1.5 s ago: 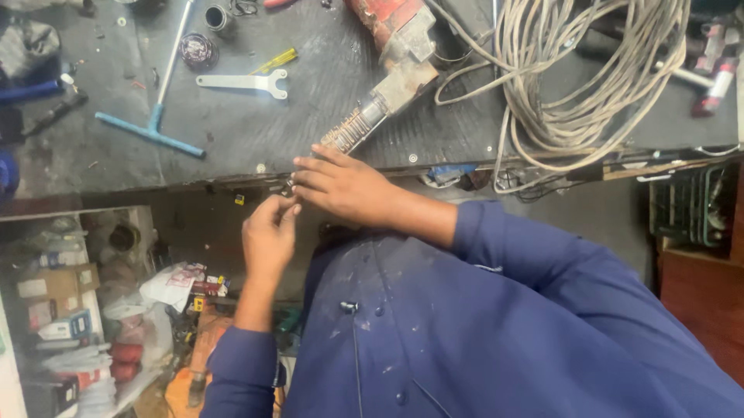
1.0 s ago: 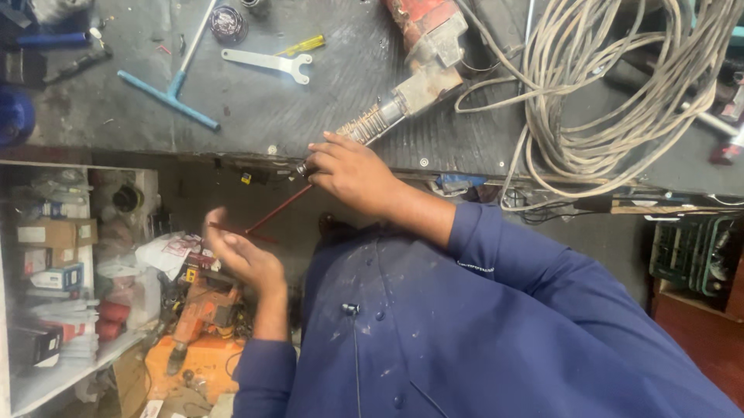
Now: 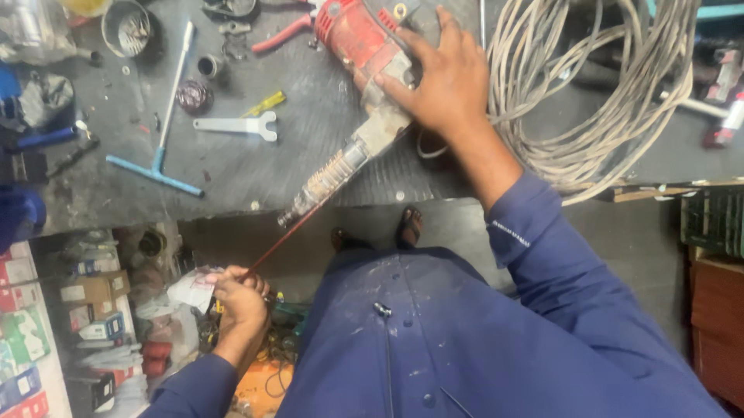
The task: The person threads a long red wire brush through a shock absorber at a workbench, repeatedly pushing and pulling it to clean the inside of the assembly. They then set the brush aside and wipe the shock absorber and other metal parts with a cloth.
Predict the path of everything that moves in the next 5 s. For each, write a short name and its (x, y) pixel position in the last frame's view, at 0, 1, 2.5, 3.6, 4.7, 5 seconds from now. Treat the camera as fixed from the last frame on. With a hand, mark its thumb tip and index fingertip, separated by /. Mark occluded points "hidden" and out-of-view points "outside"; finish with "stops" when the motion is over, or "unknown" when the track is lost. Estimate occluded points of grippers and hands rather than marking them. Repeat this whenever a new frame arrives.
red T-handle wrench: (308, 217) (319, 244) (323, 232) (322, 231) (311, 238) (306, 246)
red rotary hammer drill with exposed spring barrel: (385, 121) (388, 133) (381, 137) stops
left hand: (209, 259)/(240, 261) (266, 277)/(277, 285) (256, 287)/(265, 282) (249, 285)/(267, 283) (247, 299)/(247, 287) (248, 321)/(239, 305)
right hand: (384, 83)/(402, 30) (385, 88)/(400, 38) (298, 255)/(291, 241) (296, 257)/(293, 238) (296, 256)/(295, 243) (298, 256)/(296, 244)

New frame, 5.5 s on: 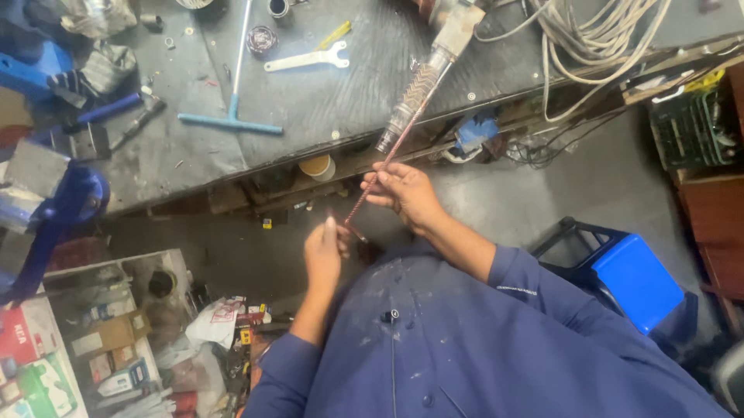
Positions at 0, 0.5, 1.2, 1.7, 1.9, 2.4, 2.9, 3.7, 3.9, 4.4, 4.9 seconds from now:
left hand: (333, 222)/(341, 230) (333, 208)/(341, 214) (339, 224)/(335, 219) (341, 222)/(336, 219) (349, 222)/(345, 222) (345, 224)/(350, 226) (348, 229)/(344, 232) (344, 234)/(338, 236) (350, 235)/(349, 232) (345, 244)/(358, 241) (348, 239)/(338, 249)

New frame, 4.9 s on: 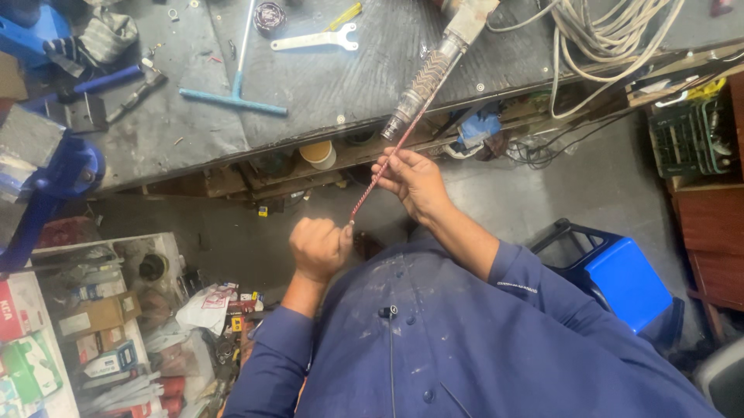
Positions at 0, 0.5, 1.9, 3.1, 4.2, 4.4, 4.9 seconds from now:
red T-handle wrench: (402, 142) (404, 141) (402, 143) (408, 134) (404, 127) (406, 124) (411, 133)
red rotary hammer drill with exposed spring barrel: (471, 19) (471, 19) (471, 19) (471, 19) (471, 19) (476, 7) outside
left hand: (352, 223)/(342, 232) (348, 226)/(358, 211) (312, 218)/(310, 209) (379, 193)/(363, 194) (377, 177)/(371, 176) (385, 173)/(371, 162) (392, 165)/(386, 161)
right hand: (393, 156)/(386, 151) (391, 154)/(391, 159) (379, 156)/(381, 155) (378, 158)/(384, 156) (472, 77)/(477, 65) (484, 60)/(475, 38) (476, 45)/(463, 32)

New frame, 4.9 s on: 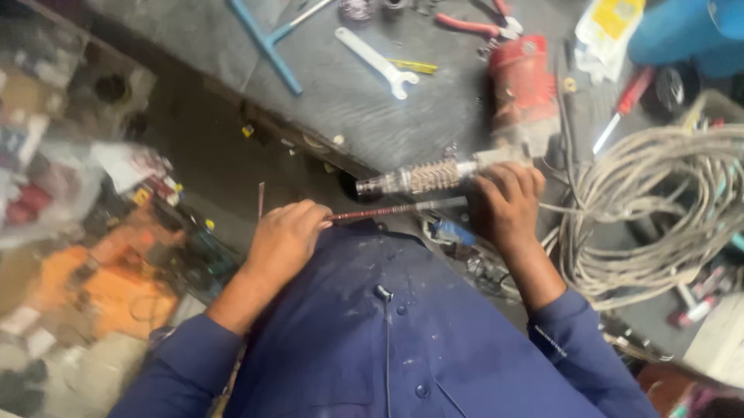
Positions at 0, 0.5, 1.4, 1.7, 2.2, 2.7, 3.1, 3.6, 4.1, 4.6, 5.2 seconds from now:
red T-handle wrench: (366, 214) (289, 158) (305, 116) (345, 115) (405, 124) (415, 128) (415, 128) (415, 128) (415, 128) (415, 132) (354, 162)
red rotary hammer drill with exposed spring barrel: (509, 151) (512, 152) (503, 162) stops
left hand: (327, 225)/(326, 217) (238, 177)/(237, 170) (259, 123)/(258, 114) (297, 128)/(302, 115) (367, 138)/(372, 126) (418, 163)/(432, 145) (466, 199)/(476, 179) (464, 182)/(466, 173) outside (339, 157)/(339, 140) (264, 171)/(278, 177)
right hand: (477, 194)/(475, 178) (472, 183)/(467, 174) (467, 186)/(465, 186) (461, 191)/(462, 184) (466, 198)/(462, 185) (468, 197)/(463, 184) (466, 189)/(479, 187) (474, 193)/(484, 185) (475, 189)/(480, 182) (482, 202)/(480, 198) (464, 194)/(493, 175)

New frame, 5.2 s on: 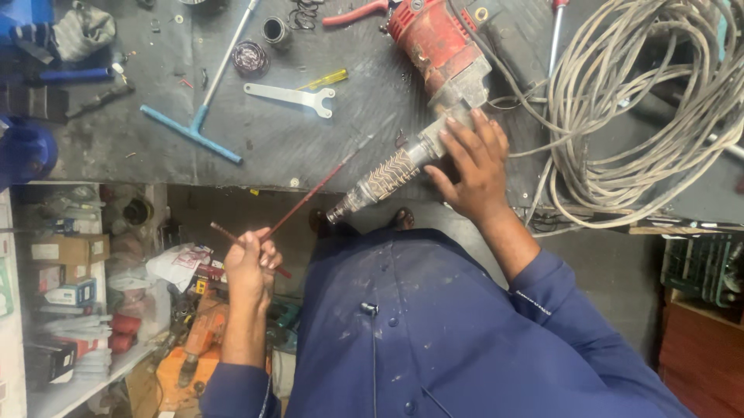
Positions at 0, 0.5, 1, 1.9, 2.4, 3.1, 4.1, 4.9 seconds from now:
red T-handle wrench: (319, 187) (333, 202) (338, 204) (329, 205) (337, 204) (336, 211) (333, 220) (344, 213)
left hand: (250, 232)/(266, 230) (257, 242)/(273, 242) (263, 263)/(273, 253) (261, 263)/(255, 226) (256, 270)/(262, 242) (241, 269)/(260, 266) (268, 272)/(278, 261) (276, 263)/(282, 265)
right hand: (433, 166)/(449, 135) (427, 168)/(443, 133) (426, 167)/(442, 134) (432, 78)/(441, 36) (422, 70)/outside (426, 69)/(449, 7) (426, 65)/(447, 7) (310, 245)/(304, 233)

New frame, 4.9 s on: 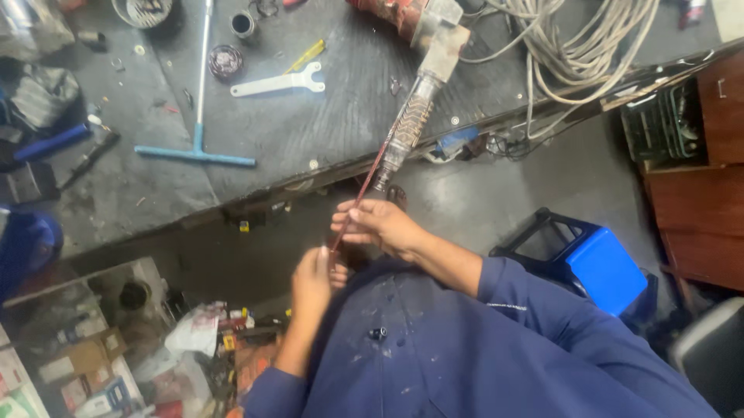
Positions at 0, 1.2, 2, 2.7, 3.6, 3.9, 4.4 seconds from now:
left hand: (325, 248)/(329, 250) (325, 249)/(331, 254) (341, 259)/(331, 250) (328, 242)/(336, 245) (324, 253)/(327, 253) (330, 260)/(321, 253) (335, 259)/(324, 247)
right hand: (353, 213)/(340, 208) (348, 203)/(341, 199) (353, 202)/(342, 197) (356, 195)/(343, 192) (355, 194)/(344, 191) (357, 193)/(348, 193) (353, 193)/(355, 200)

